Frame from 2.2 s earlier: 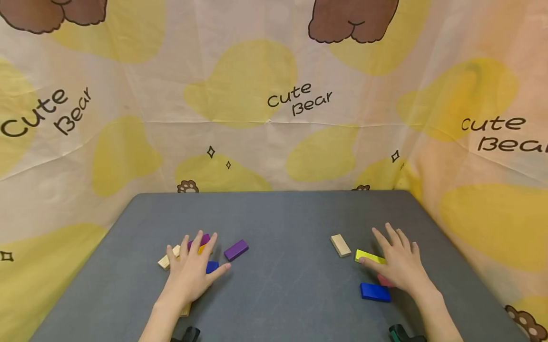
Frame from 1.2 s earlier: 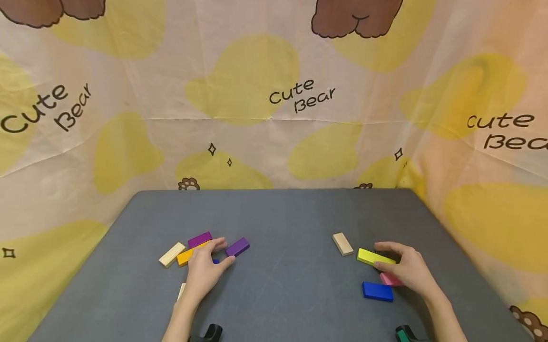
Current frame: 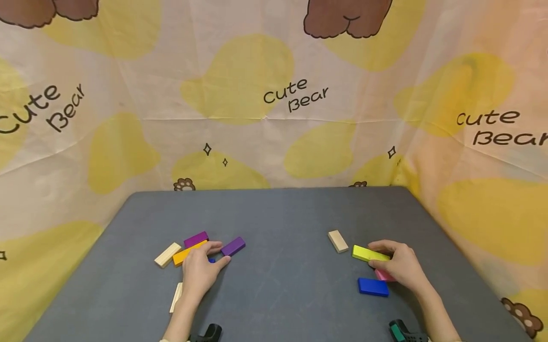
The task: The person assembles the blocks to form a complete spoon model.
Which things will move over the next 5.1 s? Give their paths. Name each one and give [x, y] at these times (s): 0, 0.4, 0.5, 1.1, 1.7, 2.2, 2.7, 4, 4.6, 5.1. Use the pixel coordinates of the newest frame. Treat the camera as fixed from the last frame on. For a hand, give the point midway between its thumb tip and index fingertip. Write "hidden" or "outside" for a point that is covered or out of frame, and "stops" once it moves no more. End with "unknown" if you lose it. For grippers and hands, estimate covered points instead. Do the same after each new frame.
long yellow block: [371, 256] [371, 255] [371, 254] [362, 248] [314, 252] [308, 258] [309, 259] [300, 255] stops
right hand: [366, 256] [366, 255] [366, 254] [356, 248] [309, 252] [304, 258] [309, 258] [296, 254] [296, 250] [304, 254]

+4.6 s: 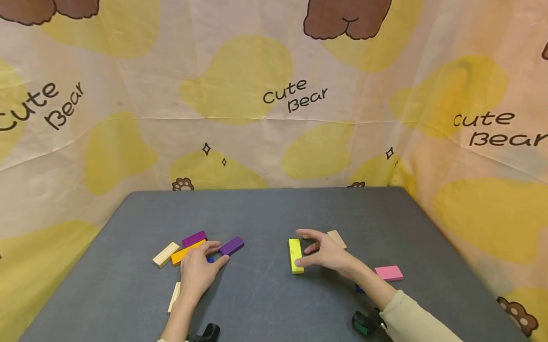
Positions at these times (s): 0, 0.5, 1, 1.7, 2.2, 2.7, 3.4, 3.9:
dark purple block: [232, 246] [232, 246] [232, 246] [232, 246] [232, 247] [235, 244] [273, 229] [287, 229]
left hand: [221, 251] [221, 251] [221, 251] [221, 251] [222, 252] [225, 248] [262, 230] [276, 229]
right hand: [295, 250] [304, 253] [295, 261] stops

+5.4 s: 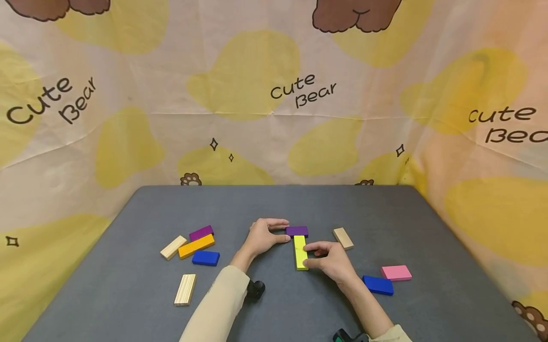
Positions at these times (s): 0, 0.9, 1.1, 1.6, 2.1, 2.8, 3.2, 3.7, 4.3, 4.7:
left hand: [286, 230] [286, 230] [286, 230] [286, 230] [294, 245] [297, 255] stops
right hand: [300, 258] [300, 258] [300, 258] [300, 258] [300, 257] [301, 256] [304, 252] [341, 234] [342, 241] [343, 243]

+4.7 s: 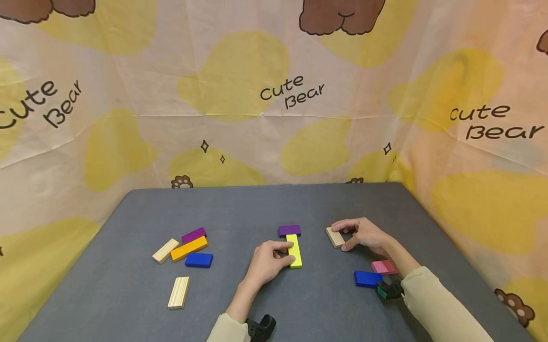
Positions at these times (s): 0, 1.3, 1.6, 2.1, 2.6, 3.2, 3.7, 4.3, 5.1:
short natural wood block: [335, 237] [314, 253] [308, 271] [303, 279] [299, 279] stops
right hand: [334, 240] [313, 257] [305, 275] [301, 285] [297, 284] [295, 284] [295, 283] [295, 283] [367, 275]

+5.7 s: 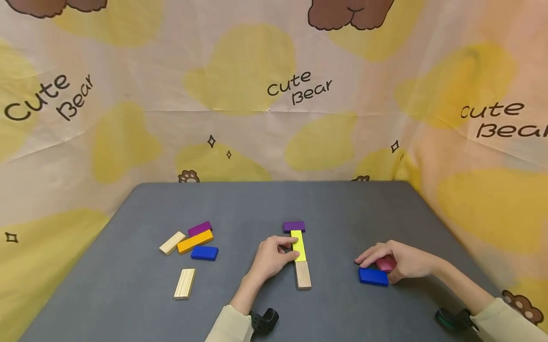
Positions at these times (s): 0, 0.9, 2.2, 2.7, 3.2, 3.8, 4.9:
blue block: [373, 276] [373, 277] [371, 277] [337, 284] [315, 306] [308, 305] [307, 304]
right hand: [371, 275] [375, 281] [369, 277] [333, 284] [311, 303] [307, 304] [303, 300]

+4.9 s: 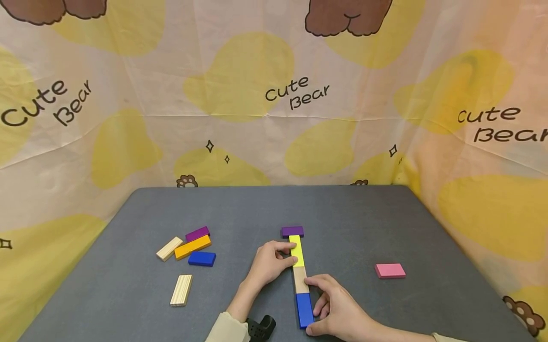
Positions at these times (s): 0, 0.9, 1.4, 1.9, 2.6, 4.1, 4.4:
right hand: [301, 306] [301, 299] [300, 276] [298, 287] [298, 285] [297, 288] [297, 289]

